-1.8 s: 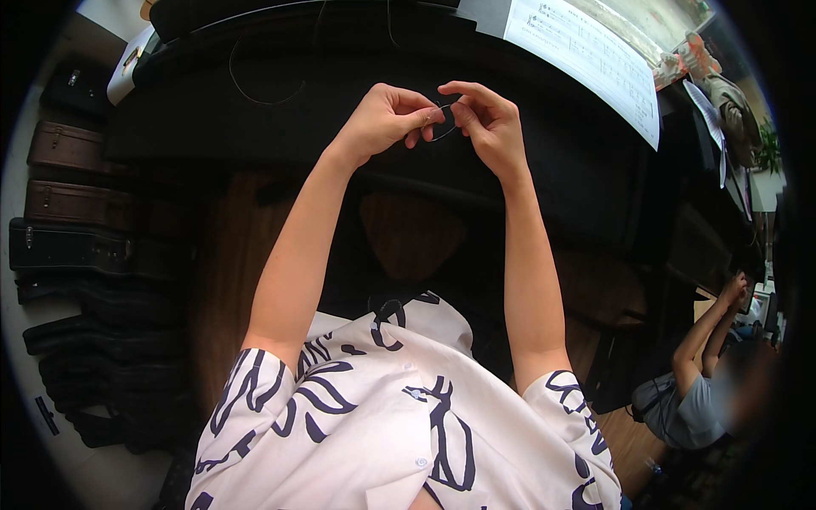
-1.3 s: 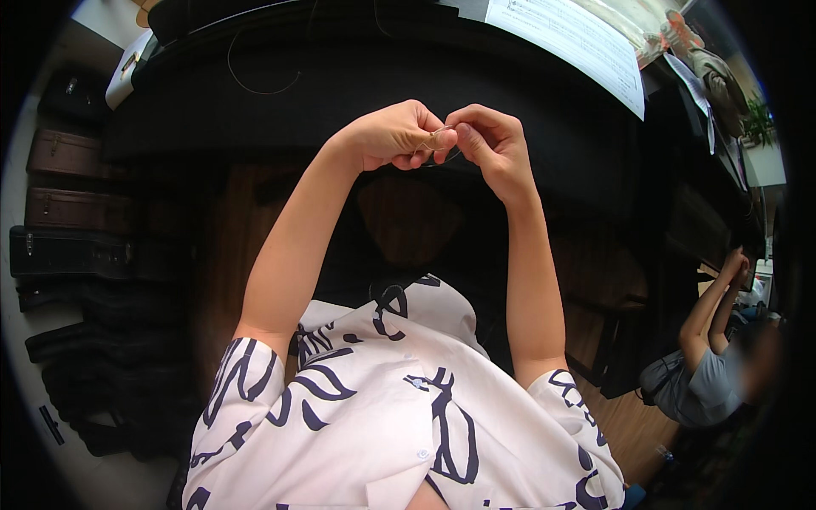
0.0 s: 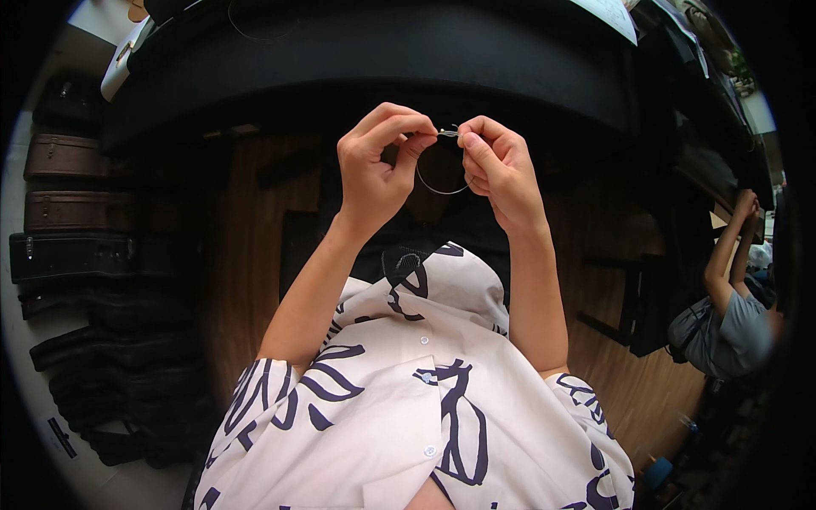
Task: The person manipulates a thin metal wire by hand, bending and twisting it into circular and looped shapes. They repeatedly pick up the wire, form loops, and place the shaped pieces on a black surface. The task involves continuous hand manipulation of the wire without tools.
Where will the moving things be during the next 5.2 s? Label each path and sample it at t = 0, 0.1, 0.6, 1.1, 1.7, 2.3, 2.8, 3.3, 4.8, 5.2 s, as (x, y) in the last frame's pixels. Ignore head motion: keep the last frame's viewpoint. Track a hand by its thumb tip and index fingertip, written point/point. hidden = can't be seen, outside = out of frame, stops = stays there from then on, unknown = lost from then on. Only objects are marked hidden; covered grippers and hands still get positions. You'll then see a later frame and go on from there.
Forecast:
thin silver metal wire: (444, 162) (441, 158) (440, 177) (457, 162) (446, 161) (422, 147) (414, 164) (414, 168) (425, 150) (424, 151)
left hand: (433, 131)/(435, 129) (434, 129)/(434, 127) (444, 163)/(449, 167) (448, 145)/(454, 135) (416, 129)/(418, 123) (388, 138)/(396, 129) (396, 164)/(400, 155) (398, 160)/(404, 154) (408, 156)/(401, 136) (411, 161)/(415, 152)
right hand: (464, 136)/(459, 144) (462, 140)/(460, 146) (452, 156)/(450, 155) (477, 136)/(473, 150) (472, 143)/(460, 149) (446, 132)/(436, 138) (432, 152)/(424, 155) (424, 159)/(419, 162) (448, 141)/(444, 143) (438, 135)/(431, 134)

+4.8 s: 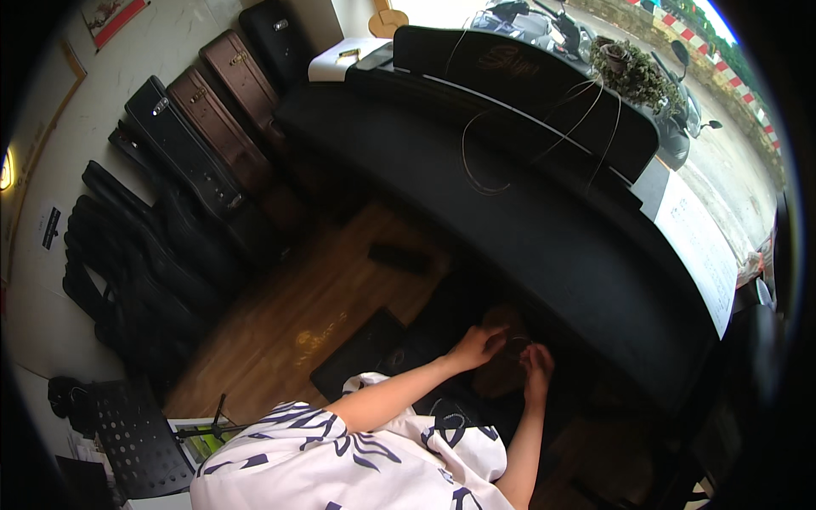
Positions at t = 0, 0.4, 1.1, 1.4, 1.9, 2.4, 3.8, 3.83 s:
thin silver metal wire: (515, 344) (514, 345) (516, 336) (515, 330) (512, 343) (509, 350) (493, 408) (491, 408)
left hand: (502, 343)/(507, 326) (502, 347)/(508, 343) (500, 339)/(504, 336) (499, 330)/(503, 334) (502, 334)/(507, 332) (500, 343)/(505, 340) (481, 396)/(473, 408) (480, 393)/(472, 407)
right hand: (533, 347)/(529, 347) (530, 340)/(526, 336) (522, 344)/(520, 336) (519, 346)/(514, 342) (524, 343)/(518, 344) (520, 346)/(517, 341) (509, 411)/(508, 409) (506, 412)/(504, 409)

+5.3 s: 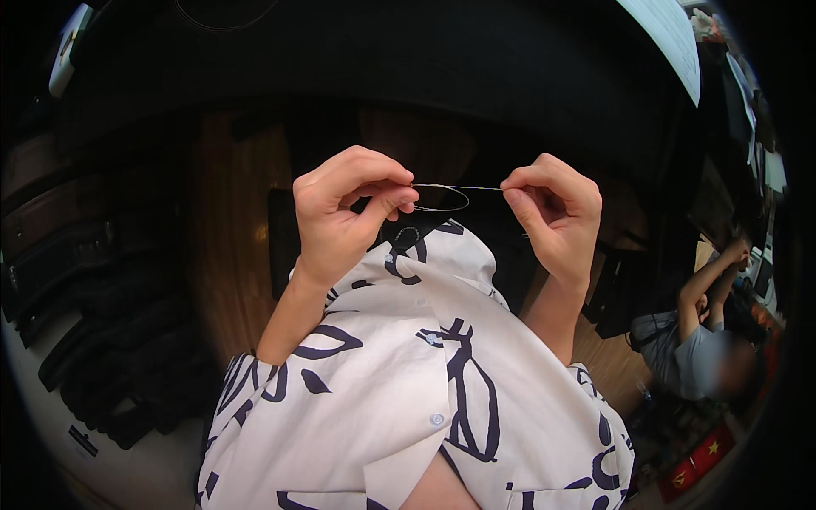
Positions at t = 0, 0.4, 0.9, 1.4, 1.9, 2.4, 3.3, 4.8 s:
thin silver metal wire: (441, 195) (438, 209) (447, 210) (450, 203) (450, 239) (454, 199) (445, 206) (439, 196)
left hand: (409, 186)/(410, 177) (409, 192)/(417, 187) (426, 198)/(431, 190) (420, 186)/(423, 177) (438, 205)/(445, 199) (417, 190)/(418, 174) (413, 176)/(422, 178) (406, 150)/(387, 169)
right hand: (508, 191)/(510, 186) (497, 198)/(497, 190) (472, 197)/(471, 192) (493, 191)/(498, 196) (460, 204)/(459, 208) (484, 188)/(475, 192) (474, 207)/(470, 235) (467, 193)/(462, 216)

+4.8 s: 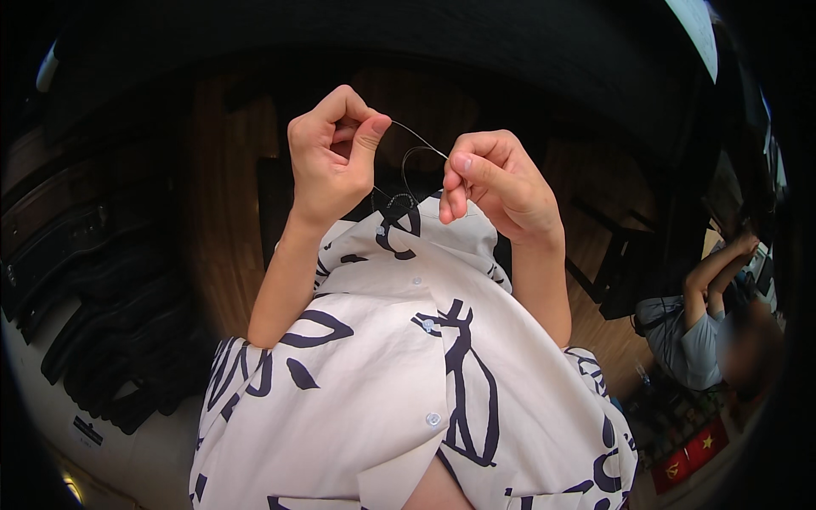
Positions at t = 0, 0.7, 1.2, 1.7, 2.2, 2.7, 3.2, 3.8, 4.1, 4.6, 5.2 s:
thin silver metal wire: (426, 161) (433, 160) (451, 170) (461, 179) (460, 177) (451, 167) (459, 218) (455, 189) (466, 192) (469, 202) (459, 189)
left hand: (389, 112)/(368, 133) (400, 125)/(389, 132) (432, 171)/(419, 166) (443, 190)/(436, 183) (438, 182)/(432, 177) (425, 159)/(414, 158) (439, 210)/(432, 200) (442, 179)/(428, 174) (446, 191)/(435, 180) (441, 192)/(434, 186) (439, 183)/(429, 171)
right hand: (457, 158)/(453, 184) (459, 162)/(456, 185) (465, 178)/(472, 153) (477, 188)/(483, 173) (475, 183)/(484, 166) (476, 178)/(492, 164) (488, 183)/(488, 182) (467, 195)/(471, 185) (512, 188)/(494, 183) (526, 216)/(517, 216) (502, 205)/(480, 204)

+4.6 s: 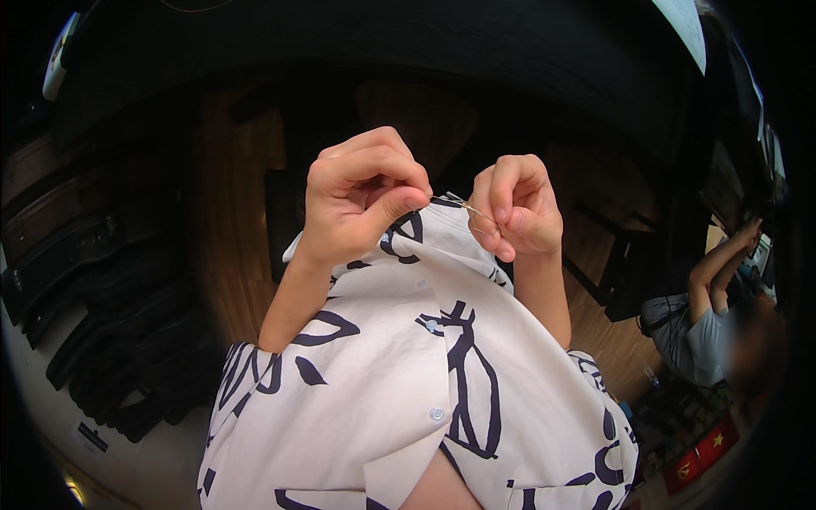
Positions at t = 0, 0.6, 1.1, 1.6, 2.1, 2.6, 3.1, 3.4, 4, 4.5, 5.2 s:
thin silver metal wire: (459, 207) (450, 195) (444, 179) (450, 194) (431, 166) (474, 155) (466, 131) (470, 150) (408, 131) (269, 35) (288, 8)
left hand: (433, 198)/(426, 192) (432, 190)/(422, 179) (428, 182)/(424, 170) (442, 176)/(430, 174) (418, 153)/(416, 154) (370, 144)/(382, 167) (232, 115)/(295, 115) (192, 163)/(212, 141) (376, 144)/(388, 146) (200, 10)/(246, 29) outside
right hand: (515, 218)/(506, 218) (491, 208)/(471, 208) (468, 176)/(456, 181) (455, 180)/(457, 196) (440, 171)/(447, 166) (510, 128)/(498, 132) (508, 130)/(502, 126) (507, 144)/(509, 136) (429, 113)/(427, 106) (356, 28)/(352, 26) outside

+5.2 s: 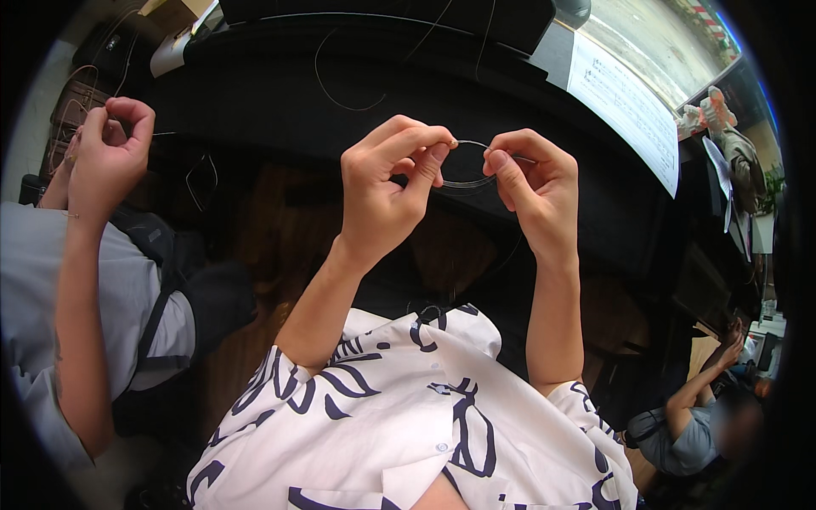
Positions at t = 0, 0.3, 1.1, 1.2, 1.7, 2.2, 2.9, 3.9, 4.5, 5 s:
thin silver metal wire: (465, 163) (470, 183) (471, 202) (469, 202) (470, 196) (469, 200) (423, 207) (589, 254) (442, 115) (181, 90)
left hand: (446, 145)/(453, 142) (462, 165)/(471, 159) (462, 173)/(462, 168) (460, 170)/(457, 167) (445, 160)/(453, 185) (458, 169)/(460, 173) (403, 189)/(409, 200) (540, 305)/(574, 326) (267, 200)/(280, 226) (226, 170)/(242, 187)
right hand: (489, 156)/(485, 155) (484, 156)/(480, 154) (476, 172)/(472, 173) (474, 173)/(470, 174) (490, 171)/(489, 159) (490, 179)/(487, 175) (464, 181)/(461, 182) (581, 218)/(585, 210) (724, 88)/(715, 97) unknown

